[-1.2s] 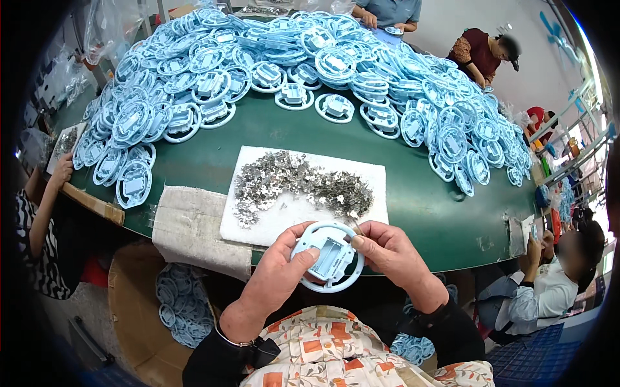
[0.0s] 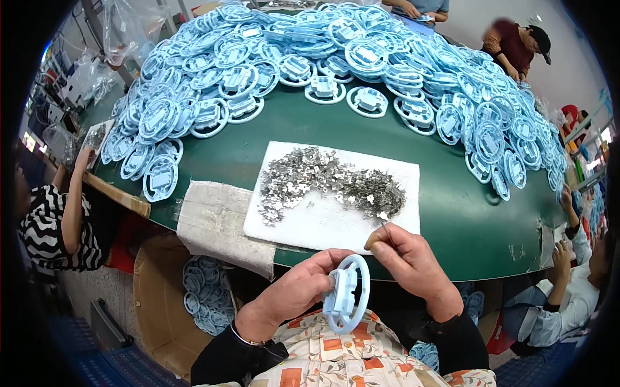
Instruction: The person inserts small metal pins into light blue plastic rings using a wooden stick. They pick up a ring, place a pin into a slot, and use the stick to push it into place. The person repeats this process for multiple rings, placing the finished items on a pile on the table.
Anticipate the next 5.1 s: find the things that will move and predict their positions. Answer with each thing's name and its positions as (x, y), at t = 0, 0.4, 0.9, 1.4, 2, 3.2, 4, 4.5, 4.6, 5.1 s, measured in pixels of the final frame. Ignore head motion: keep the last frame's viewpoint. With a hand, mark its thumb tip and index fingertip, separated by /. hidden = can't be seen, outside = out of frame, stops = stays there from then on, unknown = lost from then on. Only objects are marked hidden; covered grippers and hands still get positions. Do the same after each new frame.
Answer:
light blue plastic ring: (346, 294) (312, 290) (305, 279) (320, 274) (328, 260) (350, 276) (350, 262) stops
thin stick tool: (382, 224) (320, 207) (313, 205) (362, 214) (406, 201) (381, 238) (371, 252) (375, 258) (371, 256) (374, 247)
small metal pin: hidden hidden hidden hidden (385, 208) (372, 256) hidden hidden hidden hidden
left hand: (334, 282)/(354, 259) (293, 285)/(305, 253) (292, 276)/(301, 247) (308, 247)/(322, 240) (313, 263)/(316, 235) (368, 257)/(364, 252) (344, 229)/(352, 228) stops
right hand: (370, 247)/(369, 248) (320, 219)/(318, 210) (323, 210)/(316, 201) (336, 219)/(339, 218) (389, 211)/(389, 202) (381, 256)/(383, 252) (370, 253)/(370, 245) (369, 259)/(369, 250) (368, 258)/(369, 250) (370, 254)/(373, 245)

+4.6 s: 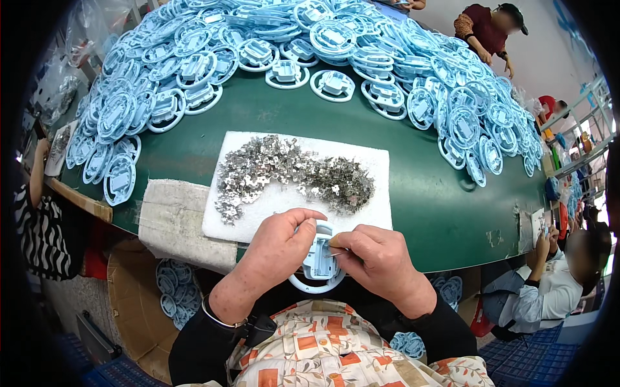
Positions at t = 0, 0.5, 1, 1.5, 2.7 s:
light blue plastic ring: (319, 257) (321, 259) (321, 259) (322, 258) (305, 257)
thin stick tool: (341, 252) (344, 242) (347, 237) (347, 241) (354, 229)
left hand: (311, 223)/(321, 220) (312, 224)/(322, 221) (313, 225)/(323, 222) (312, 224)/(322, 221) (302, 242)/(329, 238)
right hand: (337, 253)/(339, 246) (340, 249)/(343, 240) (339, 246)/(344, 238) (341, 243)/(346, 231) (324, 241)/(332, 235)

